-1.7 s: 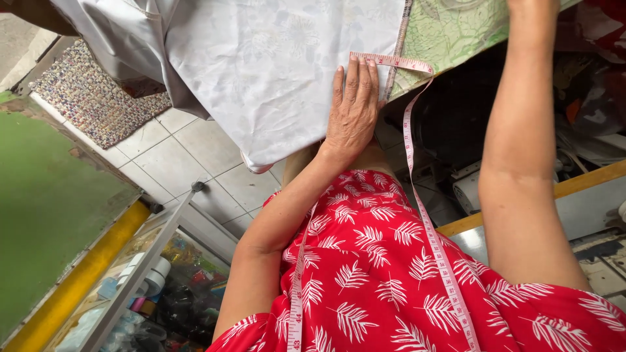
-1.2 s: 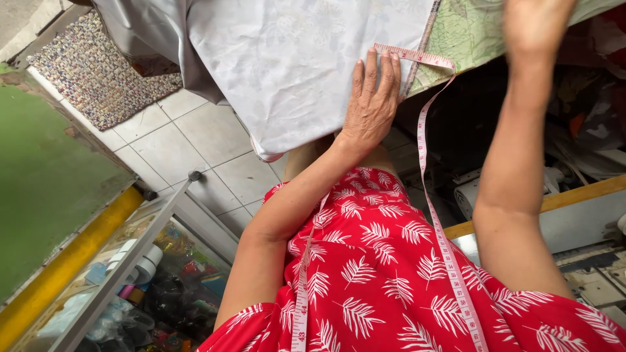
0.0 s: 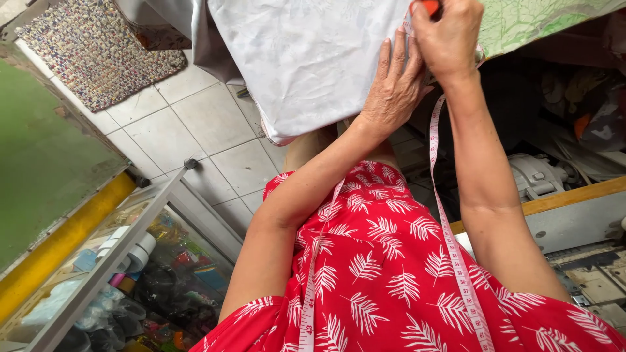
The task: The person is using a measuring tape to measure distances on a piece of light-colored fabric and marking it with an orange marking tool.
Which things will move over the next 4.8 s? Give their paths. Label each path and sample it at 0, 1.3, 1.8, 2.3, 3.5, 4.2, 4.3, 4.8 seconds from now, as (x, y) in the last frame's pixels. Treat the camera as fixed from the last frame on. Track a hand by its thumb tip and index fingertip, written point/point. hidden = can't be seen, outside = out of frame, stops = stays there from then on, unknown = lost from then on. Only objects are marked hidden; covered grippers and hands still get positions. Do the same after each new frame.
light gray fabric with floral reverse: (293, 54) (319, 45) (311, 28) (298, 15) (295, 23) stops
pink measuring tape: (433, 152) (462, 133) (454, 123) (446, 114) (437, 134) (442, 133) stops
orange tailor's chalk: (426, 7) hidden hidden hidden (510, 15) (504, 8) stops
left hand: (431, 80)/(427, 42) (332, 23)/outside outside (423, 68)/(429, 13) (421, 32)/(438, 15) (418, 27)/outside (415, 28)/outside (413, 30)/outside
right hand: (420, 1)/(432, 16) outside unknown

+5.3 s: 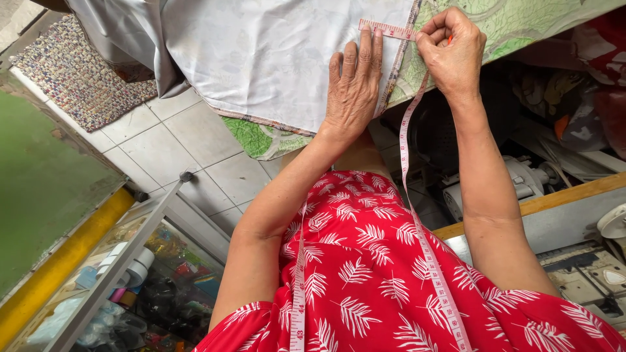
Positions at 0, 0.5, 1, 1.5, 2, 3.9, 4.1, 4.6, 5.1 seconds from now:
pink measuring tape: (404, 156) (400, 158) (397, 165) (393, 165) (395, 163) (402, 164) (403, 165) (399, 164) (398, 162)
orange tailor's chalk: (450, 39) (440, 26) (384, 17) (386, 11) hidden (446, 60) (442, 58) hidden hidden
left hand: (370, 66)/(376, 32) (375, 68)/(377, 33) (387, 67)/(378, 35) (378, 71)/(377, 36) (383, 73)/(375, 34) unknown
right hand: (422, 37)/(427, 37) (440, 21)/(435, 10) (373, 14)/(381, 19) (370, 5)/(389, 19) outside (418, 51)/(419, 52) (417, 49)/(417, 53) (424, 50)/(425, 55) (426, 49)/(424, 55)

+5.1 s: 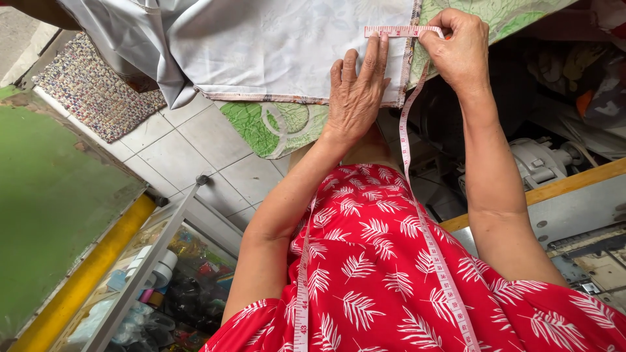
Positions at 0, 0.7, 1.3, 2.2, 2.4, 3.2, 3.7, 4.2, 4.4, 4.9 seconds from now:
light gray fabric with floral reverse: (254, 47) (254, 47) (254, 47) (254, 47) (254, 47) (260, 58) (256, 63) (256, 77) stops
pink measuring tape: (406, 152) (409, 152) (405, 153) (405, 155) (408, 158) (409, 164) (412, 166) (407, 170) (402, 171) (408, 169)
orange tailor's chalk: hidden (484, 36) (383, 20) (454, 22) (469, 22) (442, 67) (435, 65) (438, 70) stops
left hand: (383, 74)/(384, 39) (386, 74)/(382, 39) (389, 72)/(380, 38) (393, 77)/(384, 40) (390, 74)/(384, 41) (349, 44)/(337, 10) (325, 41)/(329, 13) (369, 107)/(363, 84) (370, 108)/(363, 85) (366, 112)/(364, 93)
right hand: (427, 34)/(426, 39) (458, 24)/(457, 20) (375, 21)/(379, 18) outside (433, 11)/(437, 13) (417, 59)/(416, 61) (421, 65)/(416, 68) (413, 70)/(414, 74) (413, 77)/(416, 79) (416, 77)/(416, 79)

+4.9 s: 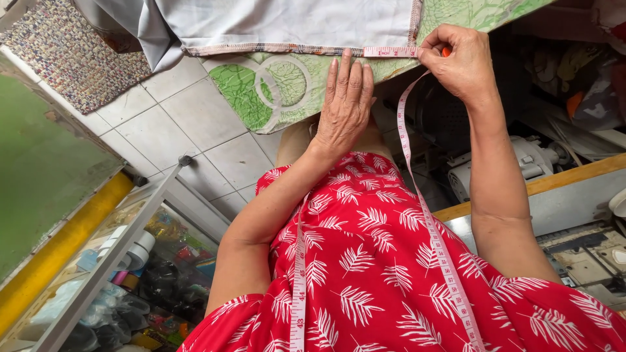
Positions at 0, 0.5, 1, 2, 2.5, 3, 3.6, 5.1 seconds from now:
pink measuring tape: (407, 152) (406, 152) (409, 147) (402, 152) (401, 150) (404, 146) (394, 156) (421, 213)
orange tailor's chalk: (446, 52) (444, 51) (455, 38) (378, 41) (401, 16) outside outside outside
left hand: (369, 86)/(368, 65) (381, 92)/(381, 57) (380, 97)/(379, 57) (384, 91)/(380, 58) (386, 99)/(380, 57) (370, 86)/(378, 60) (285, 62)/(284, 48) (219, 149)/(145, 103)
right hand: (423, 53)/(423, 56) (425, 53)/(422, 55) (455, 24)/(451, 9) (371, 34)/(372, 37) (393, 6)/(393, 11) unknown

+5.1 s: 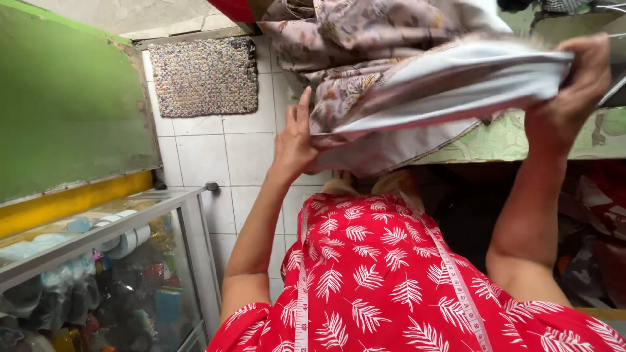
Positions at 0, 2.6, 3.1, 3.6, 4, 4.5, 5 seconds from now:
light gray fabric with floral reverse: (401, 83) (402, 98) (413, 89) (423, 79) (426, 80) (423, 111) (423, 111)
pink measuring tape: (452, 269) (452, 269) (452, 269) (452, 269) (452, 269) (452, 269) (410, 259)
left hand: (326, 143)/(312, 92) (443, 66)/(448, 45) unknown

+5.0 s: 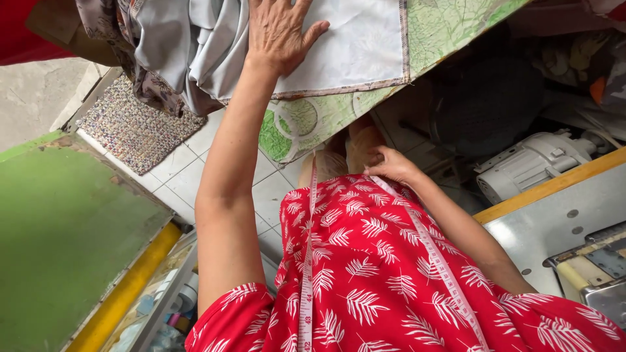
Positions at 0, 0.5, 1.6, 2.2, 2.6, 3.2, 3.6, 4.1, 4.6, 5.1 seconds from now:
pink measuring tape: (406, 207) (435, 171) (513, 175) (510, 143) (521, 138) (519, 138) (515, 137) (478, 149) (453, 156) (399, 173)
right hand: (363, 171)/(368, 153) (418, 130)/(423, 114) (432, 69)/(424, 67) (460, 63)/(449, 61) (469, 68)/(461, 67) stops

